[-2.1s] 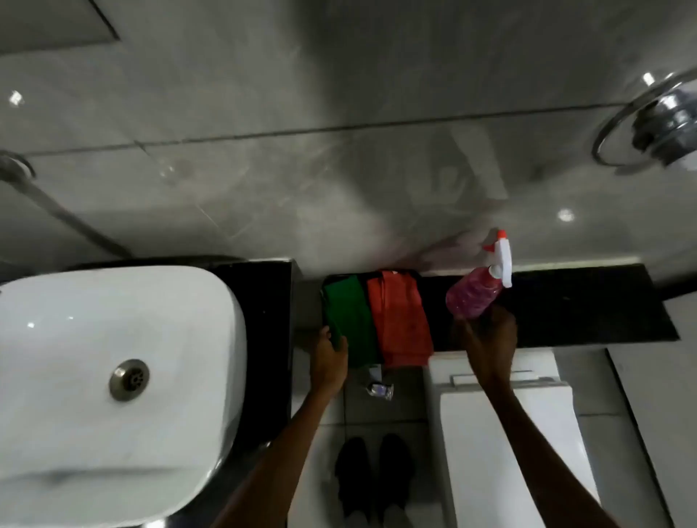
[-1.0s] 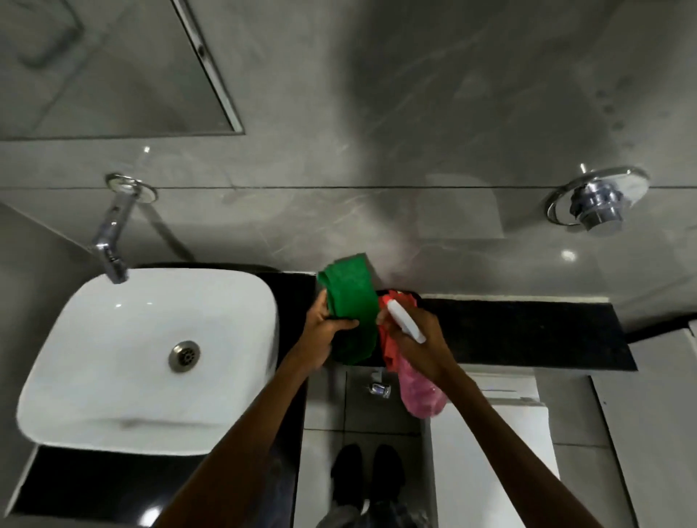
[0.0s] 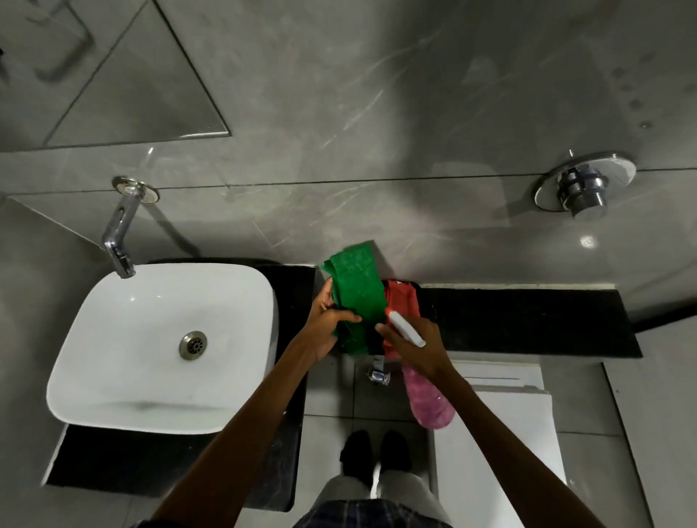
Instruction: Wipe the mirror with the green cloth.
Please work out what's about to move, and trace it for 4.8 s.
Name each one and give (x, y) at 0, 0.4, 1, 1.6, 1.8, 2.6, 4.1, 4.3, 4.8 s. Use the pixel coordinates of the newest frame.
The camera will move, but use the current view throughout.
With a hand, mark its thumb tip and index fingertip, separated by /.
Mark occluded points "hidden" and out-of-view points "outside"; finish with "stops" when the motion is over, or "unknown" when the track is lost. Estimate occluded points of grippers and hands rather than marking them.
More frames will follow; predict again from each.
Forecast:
green cloth: (356, 294) (371, 303) (330, 304) outside outside outside hidden hidden hidden
pink spray bottle: (426, 390) (458, 301) (458, 294) stops
left hand: (360, 325)/(353, 279) (372, 328)/(368, 285) (327, 329)/(324, 278) outside outside outside outside outside outside
right hand: (380, 329)/(392, 338) (458, 282)/(465, 273) (360, 284)/(351, 290) outside unknown

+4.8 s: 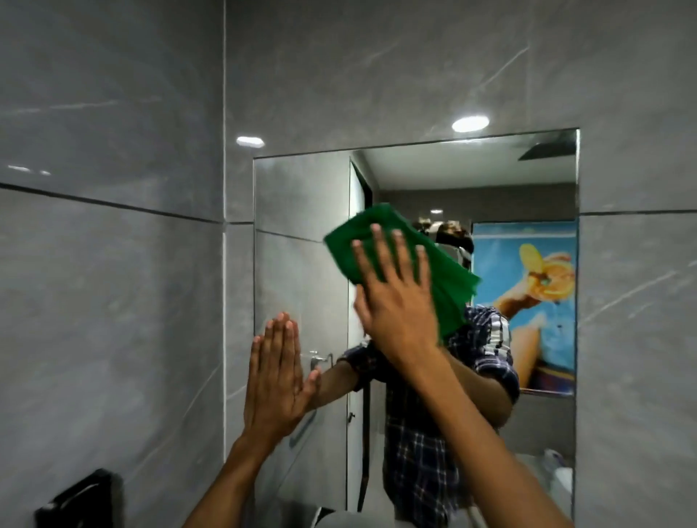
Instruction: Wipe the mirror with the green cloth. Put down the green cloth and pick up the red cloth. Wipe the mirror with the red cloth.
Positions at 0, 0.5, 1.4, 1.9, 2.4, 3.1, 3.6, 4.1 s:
green cloth: (403, 267) (365, 317) outside outside outside outside hidden hidden
red cloth: outside outside outside outside outside outside (576, 367) (515, 335)
left hand: (313, 368)/(289, 325) (309, 361)/(293, 319) outside outside outside outside (557, 393)/(524, 341) (306, 358)/(283, 316)
right hand: (359, 287)/(366, 239) (338, 331)/(344, 287) outside outside outside outside (606, 376)/(616, 330) (483, 337)/(521, 295)

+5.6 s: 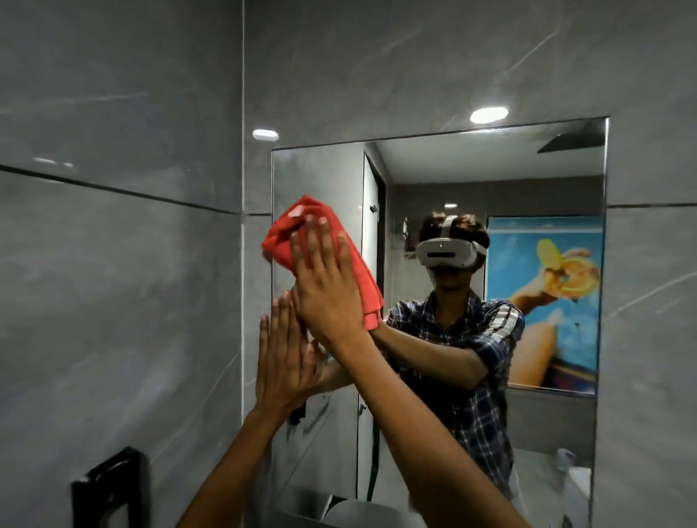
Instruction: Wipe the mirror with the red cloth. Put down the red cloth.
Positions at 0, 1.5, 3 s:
red cloth: (322, 259) (431, 189) outside
left hand: (309, 340)/(293, 303) (312, 342)/(294, 301) outside
right hand: (297, 278)/(305, 228) (409, 207)/(436, 152) outside

